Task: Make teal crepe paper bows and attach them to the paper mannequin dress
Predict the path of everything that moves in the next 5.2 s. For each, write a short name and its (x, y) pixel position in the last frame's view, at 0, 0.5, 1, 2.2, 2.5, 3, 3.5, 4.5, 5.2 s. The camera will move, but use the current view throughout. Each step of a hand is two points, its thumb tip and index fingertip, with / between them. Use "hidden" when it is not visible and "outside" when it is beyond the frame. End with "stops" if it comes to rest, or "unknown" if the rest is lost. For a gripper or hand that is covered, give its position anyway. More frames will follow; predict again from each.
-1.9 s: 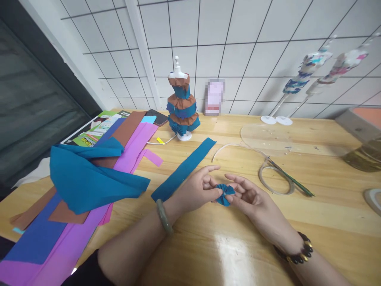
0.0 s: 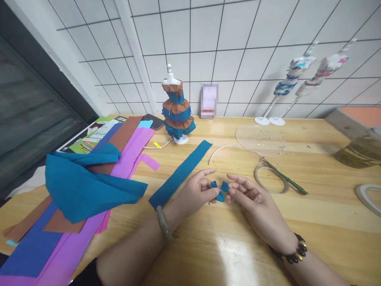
teal crepe paper bow: (220, 191) (218, 189) (216, 191) (220, 194) (221, 194) (223, 193) (222, 196) (221, 196) (220, 201)
left hand: (223, 190)/(217, 171) (220, 187)/(215, 170) (219, 188)/(215, 171) (221, 194)/(213, 163) (223, 194)/(218, 168) (222, 192)/(213, 167) (221, 193)/(216, 167) (220, 192)/(217, 169) (222, 195)/(220, 172)
right hand: (230, 187)/(228, 177) (226, 189)/(224, 178) (230, 189)/(226, 178) (226, 192)/(226, 175) (227, 191)/(227, 174) (229, 190)/(229, 173) (226, 192)/(225, 175) (228, 192)/(225, 175) (224, 193)/(222, 177)

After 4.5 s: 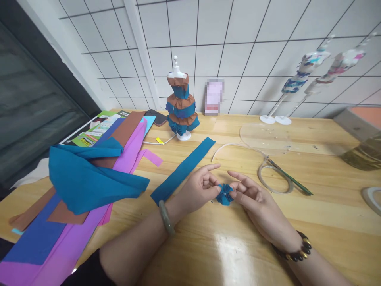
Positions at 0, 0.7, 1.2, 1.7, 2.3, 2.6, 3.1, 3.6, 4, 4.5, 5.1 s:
teal crepe paper bow: (224, 194) (223, 198) (225, 195) (226, 195) (225, 199) (225, 195) (225, 197) (225, 195) (222, 190) (223, 188) (220, 183)
left hand: (224, 189)/(220, 166) (225, 192)/(224, 169) (224, 194)/(223, 169) (224, 195)/(225, 172) (224, 194)/(225, 173) (223, 191)/(221, 169) (223, 192)/(223, 171) (227, 192)/(224, 171) (223, 185)/(218, 166) (223, 184)/(219, 165) (218, 178)/(213, 164)

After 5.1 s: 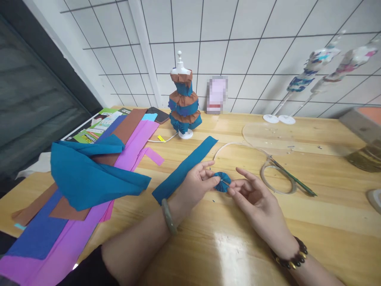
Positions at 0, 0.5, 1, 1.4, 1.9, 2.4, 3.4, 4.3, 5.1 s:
teal crepe paper bow: (222, 182) (222, 183) (222, 183) (224, 184) (224, 187) (224, 189) stops
left hand: (221, 177)/(215, 163) (222, 180)/(216, 164) (222, 180)/(216, 165) (223, 181)/(218, 165) (225, 185)/(221, 166) (226, 186)/(224, 171) (225, 185)/(222, 169) (226, 189)/(224, 170) (224, 187)/(222, 171)
right hand: (232, 188)/(236, 169) (232, 188)/(237, 169) (234, 192)/(238, 170) (237, 188)/(241, 167) (233, 193)/(234, 171) (234, 193)/(231, 172) stops

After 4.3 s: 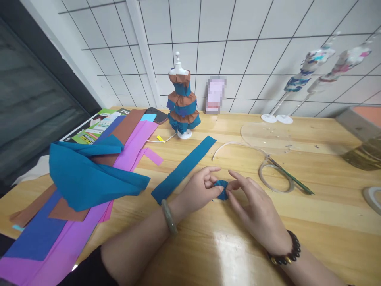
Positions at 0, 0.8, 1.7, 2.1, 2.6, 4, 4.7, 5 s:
teal crepe paper bow: (221, 189) (222, 189) (221, 189) (223, 187) (228, 184) (232, 190) stops
mini mannequin in teal and brown paper dress: (182, 102) (182, 102) (182, 102) (182, 102) (182, 102) (186, 105) (187, 109) (191, 110)
left hand: (225, 188)/(222, 170) (222, 186)/(221, 171) (225, 191)/(225, 171) (223, 188)/(221, 169) (222, 185)/(221, 165) (178, 59)/(168, 49) (183, 59)/(179, 65) (192, 59)/(188, 58)
right hand: (230, 192)/(228, 172) (231, 193)/(228, 172) (231, 192)/(227, 173) (235, 190)/(235, 169) (231, 185)/(234, 167) (233, 192)/(233, 168) stops

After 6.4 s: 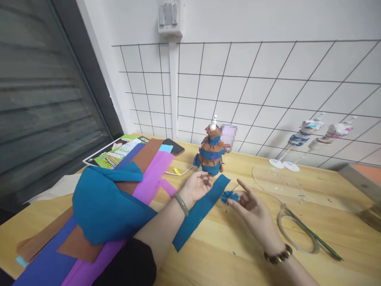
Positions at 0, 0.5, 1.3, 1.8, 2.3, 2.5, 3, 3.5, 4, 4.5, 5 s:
teal crepe paper bow: (229, 197) (210, 172) (207, 170) stops
right hand: (230, 199)/(237, 179) (210, 173)/(222, 157) (208, 172)/(220, 156) (208, 172)/(220, 157) (209, 171)/(221, 157) (208, 173)/(220, 157) (209, 173)/(219, 157) (211, 171)/(220, 158) (211, 171)/(219, 159) (227, 172)/(234, 162) (218, 182)/(215, 175)

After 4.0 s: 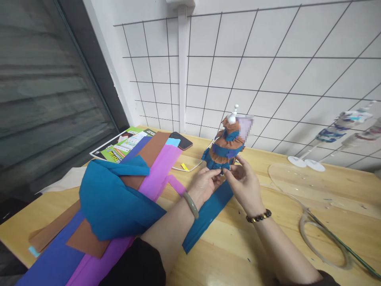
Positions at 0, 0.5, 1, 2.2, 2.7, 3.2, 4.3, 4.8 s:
teal crepe paper bow: (218, 167) (218, 167) (218, 166) (219, 168) (218, 167) (214, 166) (206, 158) (216, 159)
mini mannequin in teal and brown paper dress: (227, 146) (227, 146) (227, 146) (227, 146) (225, 147) (224, 146) (218, 140) (221, 139)
left hand: (222, 171)/(219, 169) (221, 171)/(218, 165) (221, 171)/(219, 168) (209, 163)/(216, 166) (199, 159)/(213, 168) (198, 160)/(212, 169) stops
right hand: (224, 169)/(234, 155) (243, 171)/(251, 159) (233, 181)/(228, 173) (252, 163)/(250, 155) (240, 105)/(235, 99) (237, 109)/(233, 108) (236, 105)/(231, 102) (242, 106)/(234, 103)

